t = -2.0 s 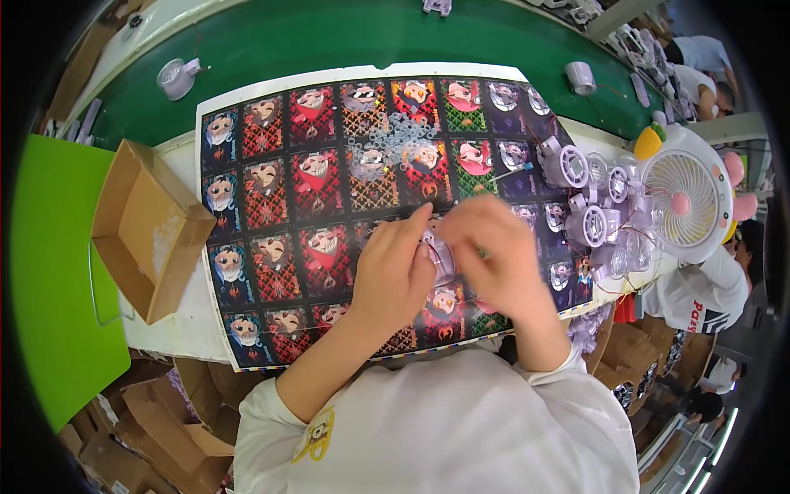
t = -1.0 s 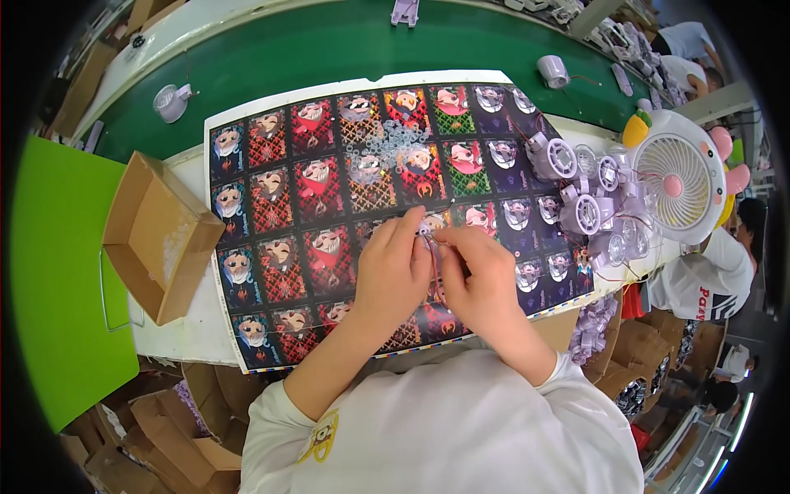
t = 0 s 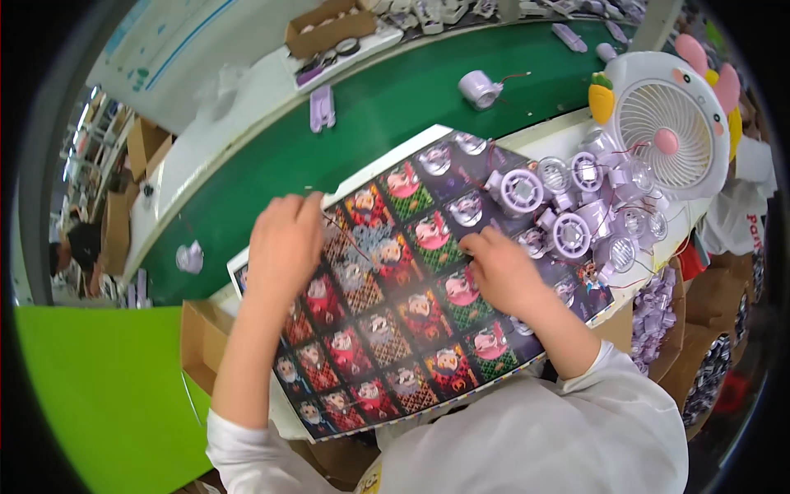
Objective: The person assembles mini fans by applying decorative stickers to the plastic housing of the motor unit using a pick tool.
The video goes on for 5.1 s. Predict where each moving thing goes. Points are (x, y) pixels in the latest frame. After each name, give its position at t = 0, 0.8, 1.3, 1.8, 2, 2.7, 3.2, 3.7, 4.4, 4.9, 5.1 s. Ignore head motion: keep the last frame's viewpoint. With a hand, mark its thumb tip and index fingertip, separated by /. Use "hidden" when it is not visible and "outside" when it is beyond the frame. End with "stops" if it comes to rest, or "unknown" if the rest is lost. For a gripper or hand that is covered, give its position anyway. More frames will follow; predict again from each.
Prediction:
lilac fan motor housing with wires: (340, 277) (251, 206) stops
lilac fan motor housing with wires: (478, 88) (415, 210) (371, 298) (382, 339) (388, 340) (385, 338) (383, 337) (382, 327) (445, 332) (449, 328) (444, 326)
left hand: (311, 223)/(314, 201) (481, 95)/(475, 95) (361, 286)/(366, 266) (396, 366)/(392, 352) (410, 373)/(405, 362) (425, 344)/(426, 325) (436, 342)/(430, 338) (435, 334)/(429, 327) (432, 324)/(429, 298) (425, 324)/(432, 295) (422, 322)/(428, 293)
right hand: (480, 265)/(468, 248) (468, 275)/(460, 261) (479, 262)/(478, 247) (405, 251)/(409, 244) (408, 250)/(412, 246) (433, 345)/(421, 333) (445, 343)/(438, 327) (445, 328)/(442, 322) (438, 312)/(431, 310) (474, 247)/(475, 236) (466, 288)/(471, 283)

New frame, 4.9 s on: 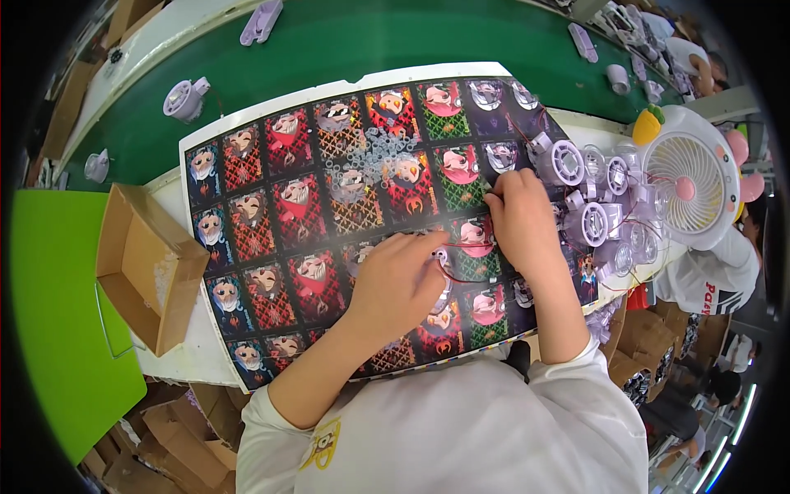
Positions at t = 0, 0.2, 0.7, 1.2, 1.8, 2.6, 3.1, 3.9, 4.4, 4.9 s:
lilac fan motor housing with wires: (441, 279) (436, 275) (438, 275) (441, 279) (438, 278) (398, 284) hidden hidden (432, 262) (427, 273)
metal pick tool with blue handle: (490, 189) hidden hidden hidden (476, 206) hidden hidden (491, 205) stops
left hand: (427, 267)/(445, 236) (424, 265)/(441, 232) (433, 265)/(437, 234) (430, 261)/(434, 233) (426, 258)/(438, 236) (406, 316)/(418, 299) (422, 283)/(437, 254) (439, 284)/(452, 254) (415, 262)/(425, 233) (419, 265)/(429, 229)
right hand: (494, 200)/(499, 189) (484, 240)/(493, 235) (453, 275)/(456, 264) (462, 265)/(454, 252) (496, 220)/(491, 211) (415, 181)/(423, 175) (460, 227)/(467, 223) (464, 280)/(467, 265) (463, 245)/(455, 230) (436, 256)/(430, 248)

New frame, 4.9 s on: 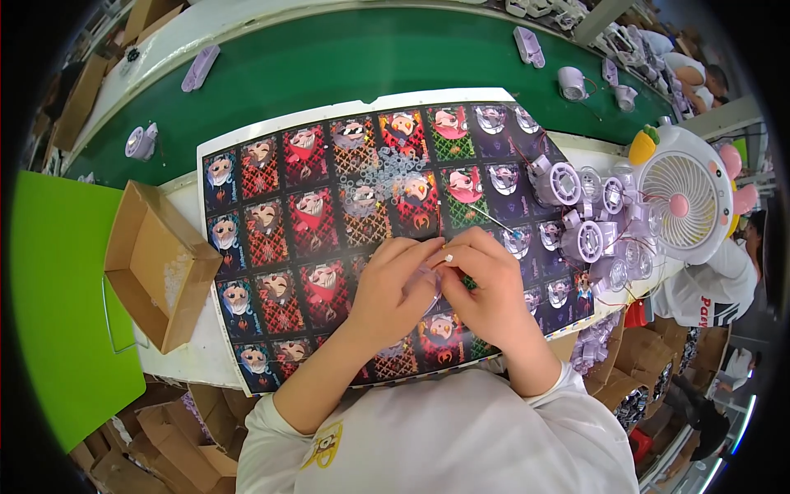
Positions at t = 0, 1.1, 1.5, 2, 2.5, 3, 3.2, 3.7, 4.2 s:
lilac fan motor housing with wires: (433, 284) (435, 279) (435, 276) (437, 280) (430, 288) (426, 288) (416, 293) (308, 150) (249, 70)
lilac fan motor housing with wires: (571, 83) (571, 83) (571, 83) (571, 83) (571, 83) (571, 83) (571, 83) (571, 83) (631, 91)
left hand: (426, 277)/(436, 243) (424, 272)/(433, 239) (423, 265)/(433, 235) (426, 268)/(430, 246) (423, 273)/(427, 265) (424, 273)/(436, 262) (417, 273)/(435, 255) (290, 68)/(285, 66) (503, 65)/(503, 44)
right hand: (443, 268)/(437, 260) (469, 262)/(477, 256) (449, 275)/(450, 267) (461, 257)/(454, 256) (463, 260)/(459, 257) (482, 257)/(481, 255) (499, 241)/(497, 233) (566, 441)/(570, 417) (696, 423)/(661, 397)

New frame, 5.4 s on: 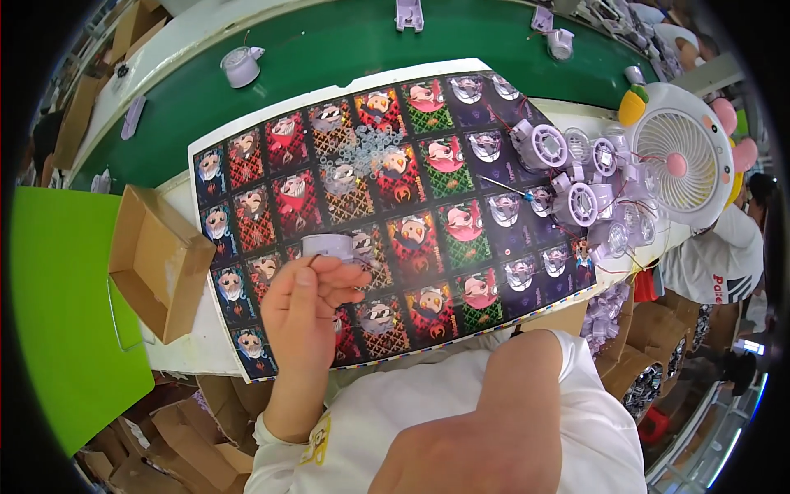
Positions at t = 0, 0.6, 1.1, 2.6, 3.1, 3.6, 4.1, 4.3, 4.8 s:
lilac fan motor housing with wires: (331, 251) (338, 244) (346, 223) (329, 235) (345, 234) (406, 243) (413, 255) stops
metal pick tool with blue handle: (509, 188) (509, 188) (509, 188) (509, 188) (509, 188) (509, 188) (509, 188) (493, 180) hidden
left hand: (295, 268)/(327, 256) (345, 278)/(351, 270) (359, 256)/(373, 229) (422, 252)/(423, 234) (427, 249)/(430, 225) (406, 247)/(408, 216) (405, 246)/(421, 216) stops
right hand: outside outside (406, 187)/(410, 183) (445, 244)/(451, 234) (465, 232)/(460, 221) (426, 233)/(418, 224) (446, 228)/(434, 215) (498, 190)/(501, 179) (433, 256)/(431, 244)

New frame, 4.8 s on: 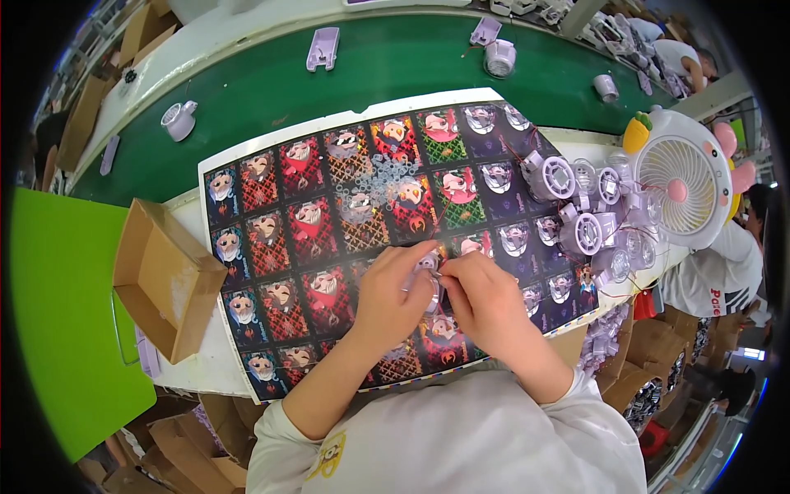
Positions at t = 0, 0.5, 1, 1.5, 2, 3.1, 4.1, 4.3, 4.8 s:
lilac fan motor housing with wires: (428, 284) (431, 286) (400, 318) hidden hidden (478, 273) (449, 289) stops
left hand: (418, 274)/(433, 245) (415, 270)/(429, 244) (377, 326)/(379, 297) (432, 324)/(445, 306) (457, 308)/(463, 295) (447, 283)/(452, 261) (434, 285)/(447, 256) (435, 284)/(447, 252) (428, 279)/(444, 247)
right hand: (446, 286)/(445, 275) (456, 269)/(439, 256) (447, 233)/(440, 218) (421, 205)/(416, 198) (477, 305)/(475, 295) (501, 254)/(498, 254) (491, 244)/(488, 228) (484, 250)/(486, 243) (461, 296)/(457, 278)

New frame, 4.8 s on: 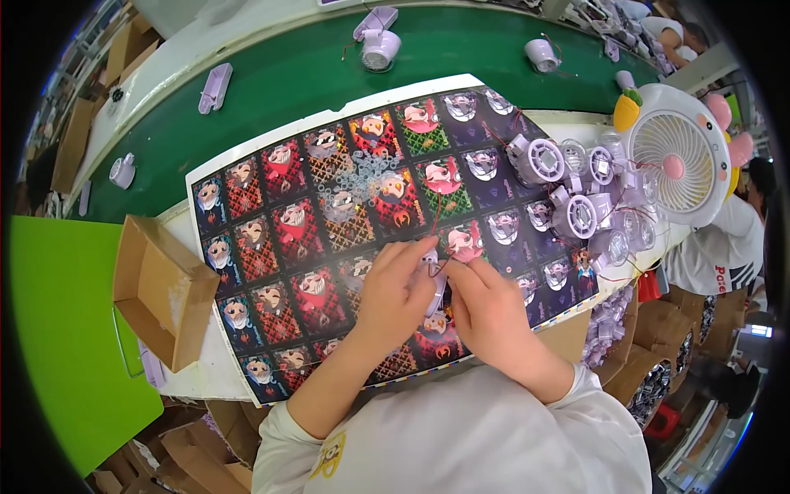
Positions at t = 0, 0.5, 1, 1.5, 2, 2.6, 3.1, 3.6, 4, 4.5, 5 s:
lilac fan motor housing with wires: (434, 284) (437, 290) (306, 173) (227, 103) stops
lilac fan motor housing with wires: (380, 48) (380, 48) (380, 48) (354, 49) (410, 194) hidden hidden (444, 282) (446, 294) (446, 281) (446, 282)
left hand: (417, 273)/(431, 239) (420, 269)/(429, 243) (253, 101)/(250, 93) (350, 53)/(350, 42) (382, 179)/(392, 184) (448, 303)/(454, 288) (455, 305)/(464, 281) (435, 277)/(437, 249) (435, 279)/(446, 249) (429, 274)/(441, 242) (433, 270)/(436, 242)
right hand: (452, 289)/(445, 270) (470, 265)/(453, 253) (444, 188)/(431, 171) (411, 166)/(410, 159) (450, 248)/(450, 242) (477, 302)/(473, 292) (478, 295)/(477, 287) (462, 264)/(454, 260) (467, 248)/(461, 236) (461, 281)/(463, 273) (464, 274)/(453, 259)

